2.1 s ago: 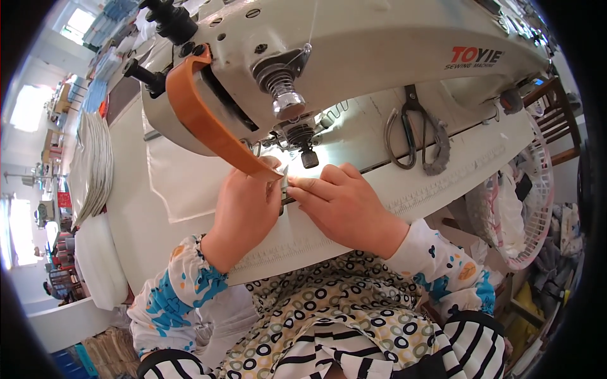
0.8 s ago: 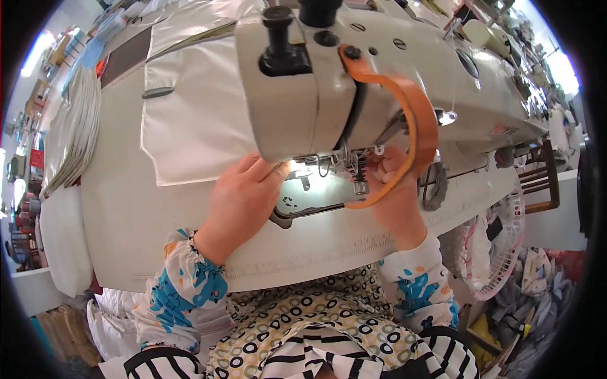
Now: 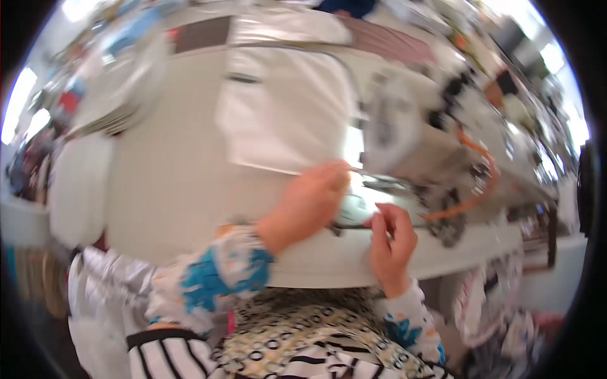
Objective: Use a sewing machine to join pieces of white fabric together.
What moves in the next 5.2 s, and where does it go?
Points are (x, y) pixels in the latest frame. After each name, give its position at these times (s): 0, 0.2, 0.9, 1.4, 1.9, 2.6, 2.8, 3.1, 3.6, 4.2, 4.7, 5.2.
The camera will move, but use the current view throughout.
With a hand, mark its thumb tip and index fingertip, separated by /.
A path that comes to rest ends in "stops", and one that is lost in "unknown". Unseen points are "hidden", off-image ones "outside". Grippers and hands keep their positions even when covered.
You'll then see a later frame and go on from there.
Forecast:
white satin fabric panel with grey tab: (285, 109) (304, 113) stops
white satin fabric panel with grey tab: (119, 83) (119, 83) (119, 83) (138, 72) (253, 244) (284, 259) (282, 258) (284, 256) (293, 249) (296, 247) (298, 239) (297, 238)
white padding sheet: (81, 189) (81, 189) (86, 184) (215, 252) (349, 230) (375, 214) (371, 212) (373, 210) hidden hidden hidden hidden
left hand: (346, 192)/(352, 181) (288, 161)/(290, 141) (102, 189)/(106, 193) (152, 88)/(146, 80) (274, 308)/(269, 298) (338, 205)/(332, 201) (337, 204)/(332, 199) (338, 205)/(332, 200) (352, 189)/(347, 186) (349, 191)/(359, 188) (345, 186)/(358, 181) (343, 185)/(357, 179)
right hand: (382, 216)/(383, 205) (335, 219)/(331, 196) (322, 195)/(317, 175) (297, 277)/(287, 258) (328, 281)/(331, 266) (345, 250)/(346, 232) (347, 237)/(351, 210) (350, 239)/(353, 207) (360, 224)/(362, 195) (363, 221)/(367, 191) (406, 190)/(412, 182) (416, 185)/(416, 181)

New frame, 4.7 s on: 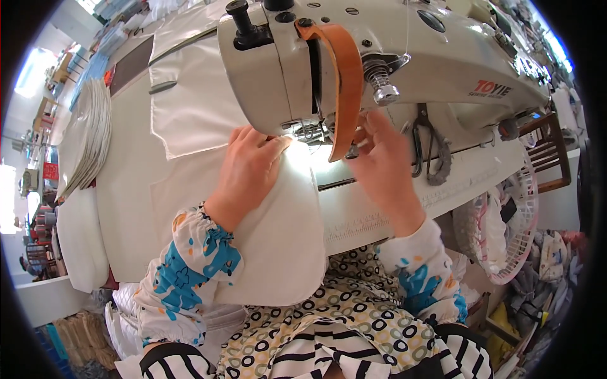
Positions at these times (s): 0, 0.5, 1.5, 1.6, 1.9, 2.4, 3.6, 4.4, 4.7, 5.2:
white satin fabric panel with grey tab: (254, 224) (253, 222) (242, 215) (243, 214) (241, 205) (226, 170) (209, 155) (199, 148) (197, 148) (208, 158)
left hand: (276, 154)/(287, 143) (275, 153)/(287, 141) (294, 275)/(312, 255) (295, 276)/(313, 254) (296, 265)/(312, 247) (290, 213)/(306, 197) (285, 195)/(300, 177) (274, 182)/(291, 167) (258, 186)/(285, 166) (272, 191)/(290, 163)
right hand: (340, 133)/(346, 121) (352, 122)/(354, 118) (337, 236)/(322, 229) (337, 222)/(321, 214) (326, 171)/(306, 164) (325, 174)/(317, 167) (329, 177)/(317, 167) (318, 192)/(295, 178) (296, 237)/(279, 226) (259, 279)/(240, 262)

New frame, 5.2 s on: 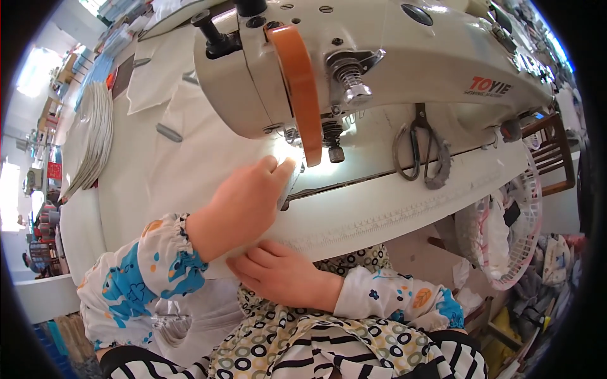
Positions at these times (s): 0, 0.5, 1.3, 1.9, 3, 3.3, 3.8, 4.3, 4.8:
white satin fabric panel with grey tab: (204, 161) (212, 174) (216, 179) (210, 170) (202, 165) (188, 141) (199, 113) (202, 104) (208, 98)
white padding sheet: (228, 261) (254, 259) (287, 248) (302, 205) hidden hidden hidden hidden hidden
left hand: (268, 194)/(287, 166) (281, 184)/(293, 163) (291, 197)/(298, 169) (290, 190)/(295, 177) (276, 197)/(292, 184) (277, 186)/(289, 176) (275, 156)/(275, 152) (280, 152)/(286, 146) (199, 146)/(196, 137)
right hand: (255, 281)/(236, 264) (283, 287)/(263, 276) (320, 264)/(305, 256) (317, 236)/(304, 221) (332, 196)/(308, 180) (330, 188)/(302, 172) (352, 145)/(356, 127) (371, 139)/(369, 132) (258, 208)/(247, 195)

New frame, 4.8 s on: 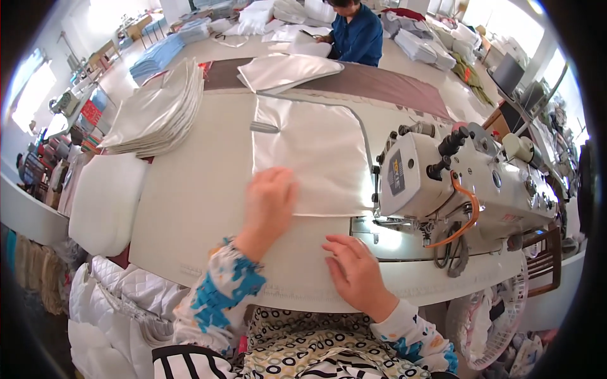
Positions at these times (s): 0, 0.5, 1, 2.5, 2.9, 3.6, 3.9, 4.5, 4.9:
white satin fabric panel with grey tab: (311, 153) (311, 153) (311, 153) (311, 153) (328, 147) (330, 161) (330, 154) (314, 159) (323, 160)
white padding sheet: (106, 204) (108, 202) (132, 206) (278, 256) (300, 264) (302, 265) (294, 262) (289, 264) (272, 269)
left hand: (295, 187)/(293, 178) (113, 201)/(107, 207) (155, 215)/(161, 224) (322, 126)/(324, 110) (375, 145)/(373, 122) (345, 113)/(346, 108) (329, 108)/(329, 102) (278, 157)/(271, 163) (194, 115)/(177, 105)
right hand: (331, 259)/(330, 246) (310, 231)/(303, 214) (306, 242)/(300, 224) (328, 297)/(332, 284) (326, 301)/(329, 288) (325, 302)/(327, 289) (328, 301)/(331, 287) (330, 299)/(332, 285) (334, 298)/(337, 283)

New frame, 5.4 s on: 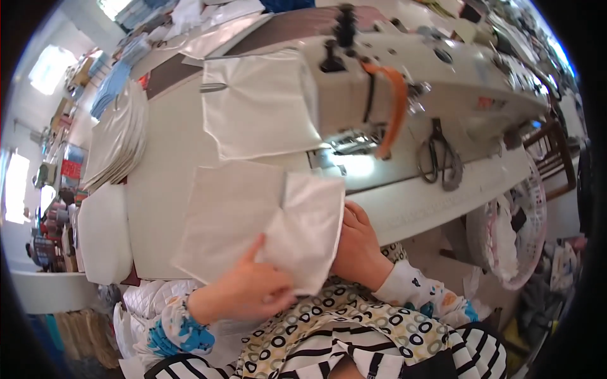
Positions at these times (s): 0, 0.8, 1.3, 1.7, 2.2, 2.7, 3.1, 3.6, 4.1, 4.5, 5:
white satin fabric panel with grey tab: (261, 223) (285, 256) (286, 256) (288, 255) (292, 237) (292, 233) (292, 230) (288, 225) (287, 225) (280, 211) (278, 211)
white padding sheet: (327, 173) (341, 190) (339, 188) (339, 187) hidden hidden hidden hidden hidden hidden (343, 237)
left hand: (275, 293)/(274, 286) (313, 197)/(309, 192) (321, 194)/(309, 192) (325, 192)/(312, 188) (326, 166)/(318, 165) (318, 170)/(324, 163) (314, 170)/(326, 161) (311, 168)/(325, 157) (310, 167)/(322, 155) (334, 283)/(351, 243) (316, 276)/(335, 260)
right hand: (320, 244)/(315, 221) (336, 227)/(334, 205) (336, 224)/(339, 194) (338, 230)/(340, 193) (341, 196)/(338, 166) (344, 192)/(338, 165) (343, 192)/(337, 165) (378, 145)/(384, 134) (379, 139)/(380, 137) (378, 223)/(377, 217) (359, 261)/(348, 255)

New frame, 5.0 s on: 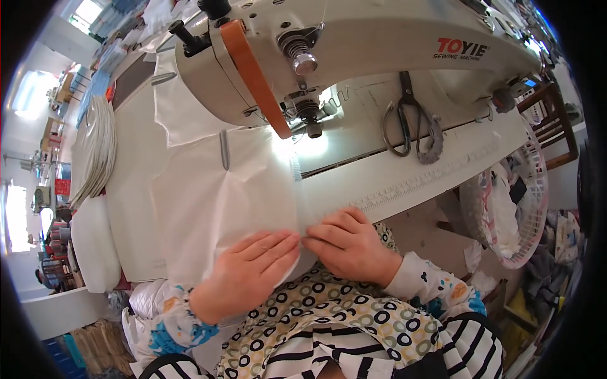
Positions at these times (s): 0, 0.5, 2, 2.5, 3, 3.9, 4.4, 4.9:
white satin fabric panel with grey tab: (230, 201) (228, 194) (194, 163) (195, 164) (186, 160) (197, 156) (204, 162) (210, 167)
white padding sheet: (303, 223) hidden hidden hidden hidden (223, 255) (245, 251) (275, 240)
left hand: (275, 267)/(293, 250) (289, 254)/(302, 238) (275, 179)/(288, 164) (274, 188)/(285, 172) (270, 173)/(281, 156) (257, 184)/(276, 159) (270, 185)/(284, 155) (284, 183)/(292, 156)
right hand: (326, 248)/(310, 243) (314, 164)/(288, 152) (314, 165)/(311, 162) (318, 167)/(307, 157) (318, 165)/(313, 153) (256, 267)/(237, 244) (279, 268)/(265, 259) (305, 258)/(290, 249)

